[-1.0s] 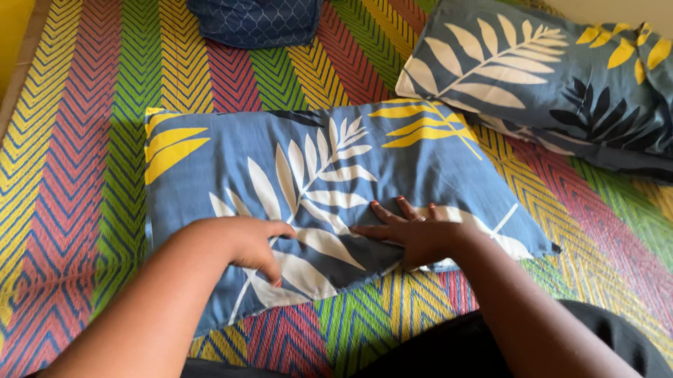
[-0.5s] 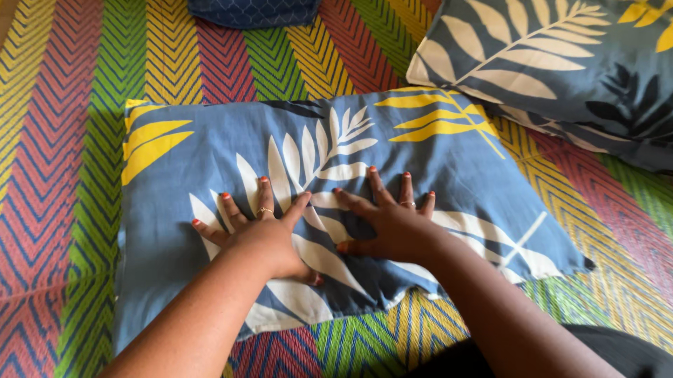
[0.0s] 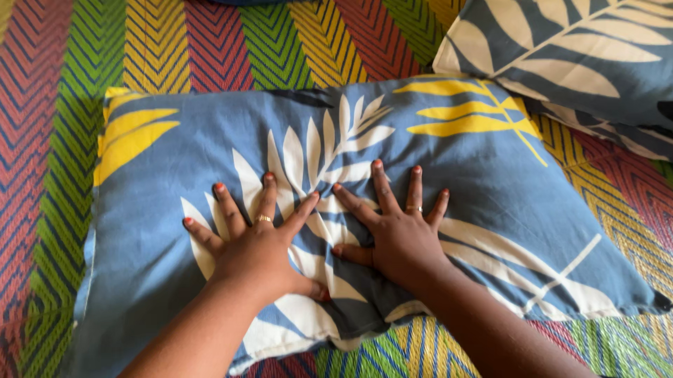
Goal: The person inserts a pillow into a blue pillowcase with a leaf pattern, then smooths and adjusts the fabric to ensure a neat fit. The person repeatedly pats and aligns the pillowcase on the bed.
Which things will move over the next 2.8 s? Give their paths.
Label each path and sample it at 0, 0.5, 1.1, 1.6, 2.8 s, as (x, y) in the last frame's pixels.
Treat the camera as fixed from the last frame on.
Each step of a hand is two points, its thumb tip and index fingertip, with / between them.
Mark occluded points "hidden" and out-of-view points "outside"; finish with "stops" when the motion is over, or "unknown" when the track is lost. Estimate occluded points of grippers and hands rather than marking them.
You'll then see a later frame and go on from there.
right hand: (331, 258)/(335, 185) (358, 228)/(369, 150) (384, 243)/(412, 162) (426, 217)/(461, 151) (328, 268)/(328, 195)

